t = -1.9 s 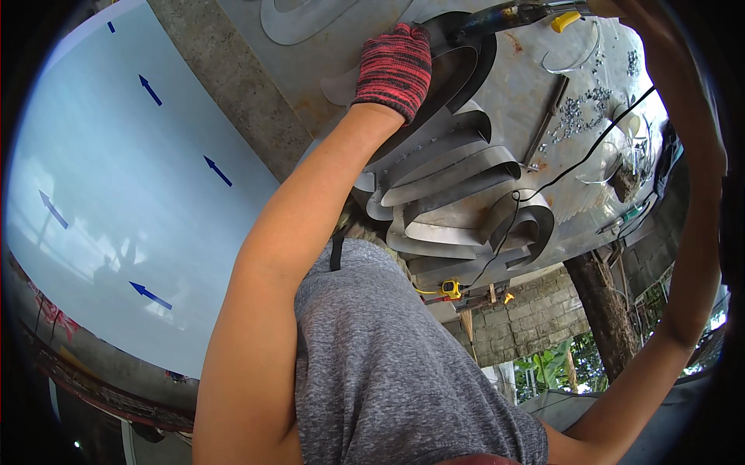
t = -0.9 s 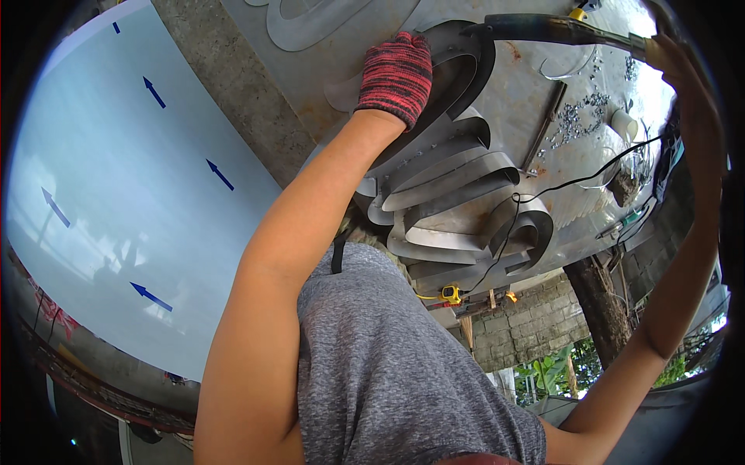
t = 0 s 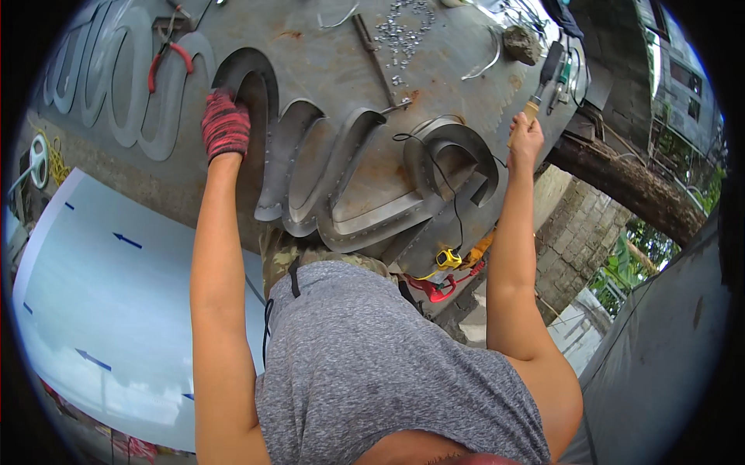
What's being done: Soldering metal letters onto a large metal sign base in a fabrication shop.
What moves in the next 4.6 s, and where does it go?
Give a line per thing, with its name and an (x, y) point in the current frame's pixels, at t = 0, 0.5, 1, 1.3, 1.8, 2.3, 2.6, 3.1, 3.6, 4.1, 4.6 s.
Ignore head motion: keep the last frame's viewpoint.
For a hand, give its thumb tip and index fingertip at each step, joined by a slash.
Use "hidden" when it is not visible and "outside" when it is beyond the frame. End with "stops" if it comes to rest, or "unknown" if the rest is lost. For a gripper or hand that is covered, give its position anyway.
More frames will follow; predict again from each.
soldering iron with wooden handle: (542, 88) (524, 77) (512, 77) stops
long flexible metal strip: (223, 93) (226, 92) (229, 148) (228, 178) (231, 225) (231, 225) (231, 225) (231, 225) (231, 225) (231, 225) (228, 141)
left hand: (242, 99)/(231, 91) (235, 102)/(225, 94) (235, 103)/(223, 94) (226, 148)/(210, 135) (229, 253)/(216, 245) (238, 257)/(229, 249) (242, 259)/(234, 252) (244, 259)/(243, 257) (239, 251)/(236, 247) (226, 227)/(220, 219) (243, 136)/(231, 126)
right hand: (522, 114)/(521, 114) (499, 93)/(495, 97) (488, 85)/(490, 91) (512, 103)/(517, 105) (431, 193)/(434, 180) (438, 193)/(437, 182) (417, 207)/(414, 198) (374, 248)/(370, 241) (382, 260)/(378, 254) (372, 260)/(365, 255) (370, 168)/(361, 157)

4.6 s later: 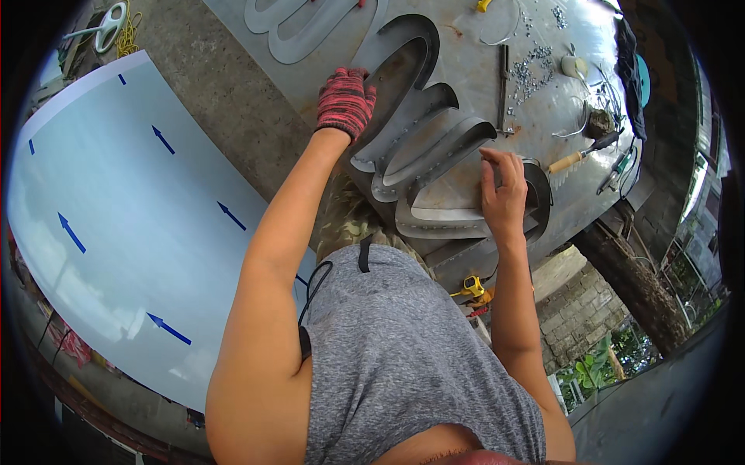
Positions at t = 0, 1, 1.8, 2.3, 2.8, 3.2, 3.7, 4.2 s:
long flexible metal strip: (370, 79) (384, 81) stops
right hand: (486, 164)/(486, 151) (411, 42)/(413, 39) (411, 41)/(414, 39) (410, 41)/(413, 40) (409, 41)/(412, 39) (409, 40)/(412, 39) stops

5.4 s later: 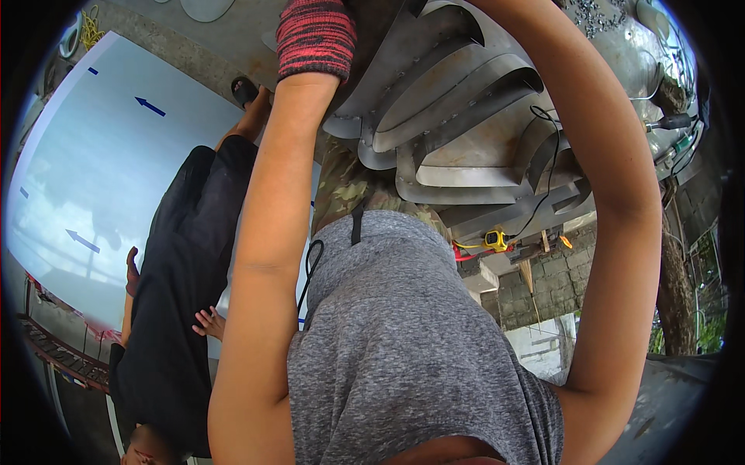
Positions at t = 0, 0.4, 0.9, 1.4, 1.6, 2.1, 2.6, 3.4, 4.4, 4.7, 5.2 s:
long flexible metal strip: (355, 14) (365, 15) (360, 14) (360, 17) (365, 14) (365, 13) outside outside outside stops
left hand: (338, 9)/outside (344, 10)/outside (344, 11)/outside (345, 9)/outside (348, 8)/outside (350, 9)/outside outside (357, 5)/outside (341, 0)/outside stops

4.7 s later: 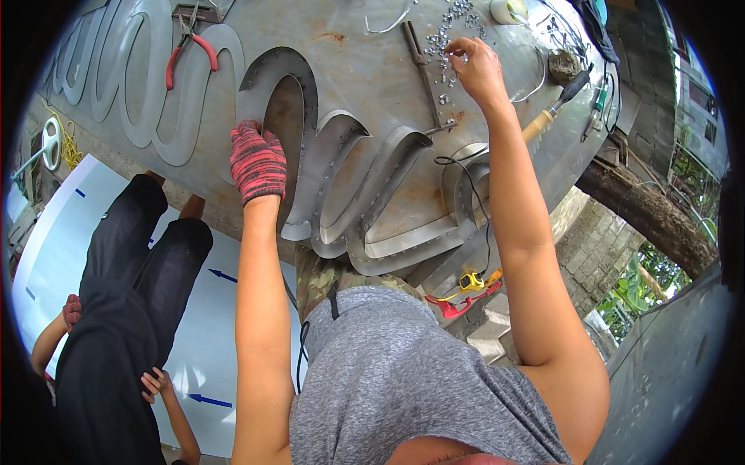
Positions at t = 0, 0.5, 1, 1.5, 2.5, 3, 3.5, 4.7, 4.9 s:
small solder piece: hidden hidden (456, 39) (453, 36) (426, 21) (266, 80) (260, 97) hidden hidden
right hand: (454, 57)/(450, 50) (439, 55)/(439, 48) (461, 41)/(458, 35) (456, 38)/(454, 31) (430, 26)/(428, 18) (273, 76)/(272, 69) (273, 90)/(265, 90) (329, 51)/(326, 48) (375, 123)/(369, 114)

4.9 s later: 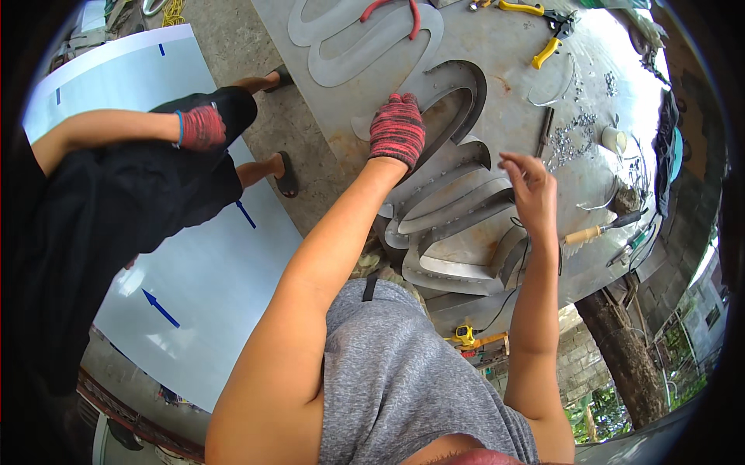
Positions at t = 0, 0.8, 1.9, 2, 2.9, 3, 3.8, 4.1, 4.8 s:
long flexible metal strip: (409, 98) (409, 98) (358, 188) stops
left hand: (414, 115)/(409, 107) (410, 106)/(404, 92) (328, 174)/(318, 160) (310, 188)/(301, 178) (313, 211)/(313, 206) (316, 213)/(314, 207) (317, 214)/(313, 209) (302, 213)/(305, 202) (323, 160)/(318, 154)
right hand: (507, 166)/(504, 157) (411, 350)/(396, 334) (431, 349)/(433, 338) (428, 349)/(429, 337) (416, 353)/(417, 343) (418, 352)/(418, 342) (424, 350)/(426, 338) (416, 341)/(417, 331) (429, 340)/(431, 331)

